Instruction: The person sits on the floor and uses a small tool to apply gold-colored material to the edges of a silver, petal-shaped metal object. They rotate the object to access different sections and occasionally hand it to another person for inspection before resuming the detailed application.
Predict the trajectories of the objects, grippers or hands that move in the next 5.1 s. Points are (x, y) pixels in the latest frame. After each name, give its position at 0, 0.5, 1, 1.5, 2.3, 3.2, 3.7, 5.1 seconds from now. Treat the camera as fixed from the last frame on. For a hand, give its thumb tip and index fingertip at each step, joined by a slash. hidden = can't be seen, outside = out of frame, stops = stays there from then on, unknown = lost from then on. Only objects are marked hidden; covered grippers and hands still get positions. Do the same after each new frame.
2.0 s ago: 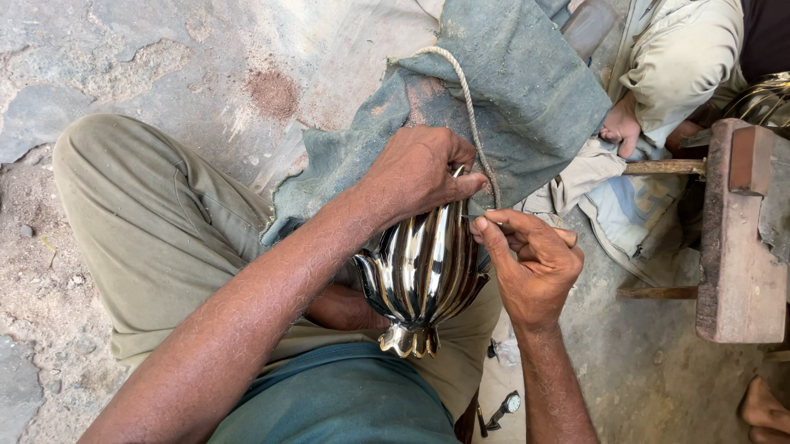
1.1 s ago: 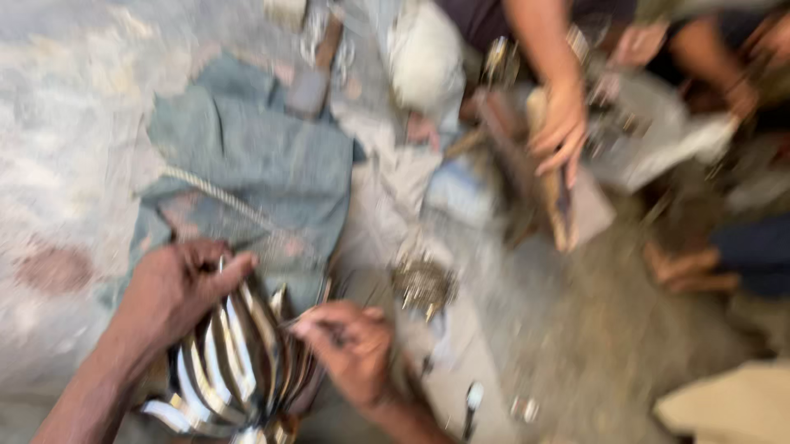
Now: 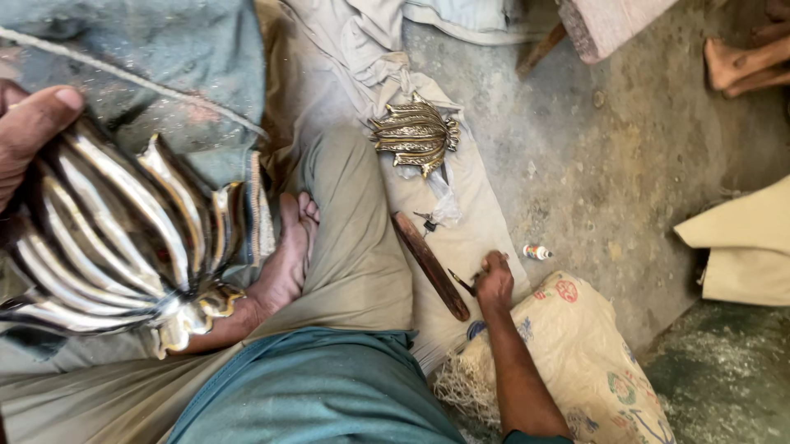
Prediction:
silver petal-shaped metal ornament: (123, 241) (120, 225) (155, 230) (121, 233) (133, 232) (142, 230) (142, 230) (164, 223)
small thin hand tool: hidden hidden (458, 138) (150, 137) (116, 140) (110, 145) (118, 159) (169, 224)
wristwatch with dark strap: (502, 258) (491, 310) hidden hidden hidden hidden hidden (250, 405)
left hand: (108, 93)/(105, 119) (69, 88)/(70, 127) (71, 89)/(79, 139) (53, 84)/(60, 113) (51, 88)/(62, 97) (58, 85)/(68, 94) (55, 85)/(66, 106) (76, 82)/(79, 106)
right hand: (487, 271)/(485, 259) (496, 304)/(494, 295) (435, 159)/(462, 119) (143, 155)/(129, 125) (119, 152)/(95, 127) (113, 157)/(83, 137) (125, 170)/(97, 151) (174, 230)/(157, 220)

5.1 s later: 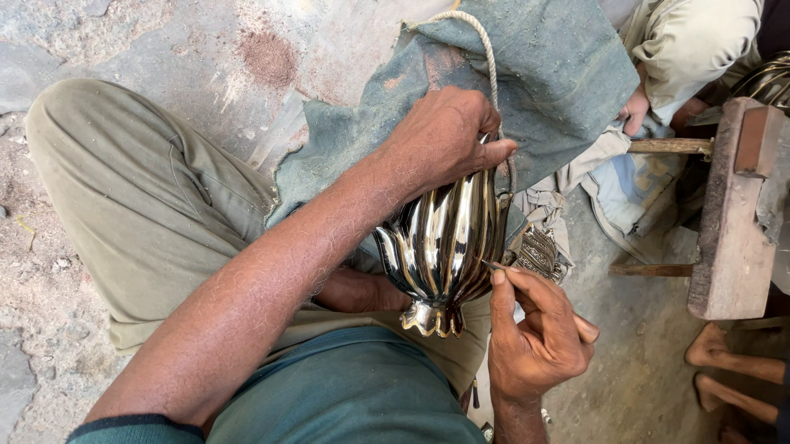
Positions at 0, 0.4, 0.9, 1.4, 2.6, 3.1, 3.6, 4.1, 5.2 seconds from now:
small thin hand tool: (511, 273) (507, 271) (499, 291) (487, 313) (528, 174) (524, 179) (523, 189) (587, 244) (547, 207)
left hand: (509, 149)/(481, 150) (510, 150)/(478, 152) (510, 146)/(474, 153) (511, 151)/(472, 153) (514, 124)/(472, 149) (512, 123)/(471, 148) (513, 122)/(474, 145) (499, 118)/(462, 151) (512, 121)/(474, 138)
right hand: (500, 273)/(513, 267) (497, 272)/(511, 267) (489, 288)/(500, 288) (475, 311)/(484, 311) (516, 172)/(530, 161) (512, 176)/(526, 165) (512, 188)/(524, 181) (583, 246)/(593, 247) (531, 205)/(547, 194)

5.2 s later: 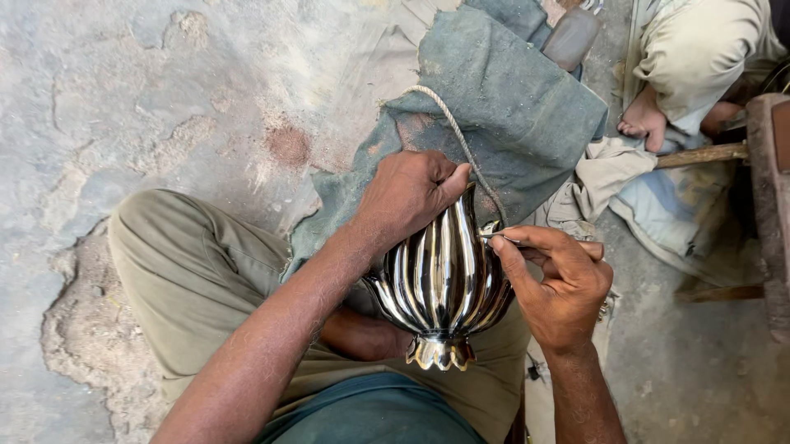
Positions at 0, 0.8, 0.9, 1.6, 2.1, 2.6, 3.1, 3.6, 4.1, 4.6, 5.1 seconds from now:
small thin hand tool: (513, 241) (498, 231) (499, 230) (497, 232) (496, 241) (493, 252) (496, 267) (500, 294) (508, 298) (504, 299) (500, 305)
right hand: (500, 241)/(510, 229) (487, 233)/(493, 221) (485, 232)/(491, 219) (486, 234)/(490, 219) (486, 243)/(489, 229) (485, 254)/(489, 240) (491, 272)/(494, 259) (492, 292)/(496, 289) (497, 299)/(511, 290) (490, 301)/(505, 292) (491, 302)/(503, 299)

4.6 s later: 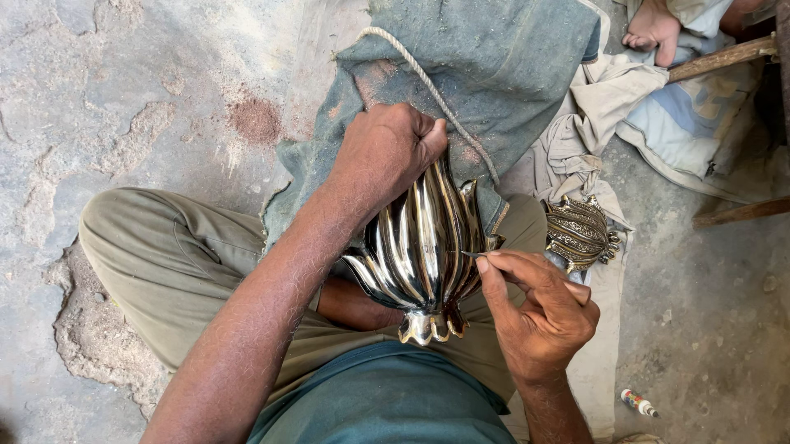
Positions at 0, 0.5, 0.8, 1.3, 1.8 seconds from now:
small thin hand tool: (497, 260) (493, 268) (490, 275) (489, 288) (502, 294)
right hand: (484, 264)/(497, 253) (483, 266)/(494, 262) (478, 276)/(494, 271) (473, 288)/(491, 285) (494, 292)/(509, 294)

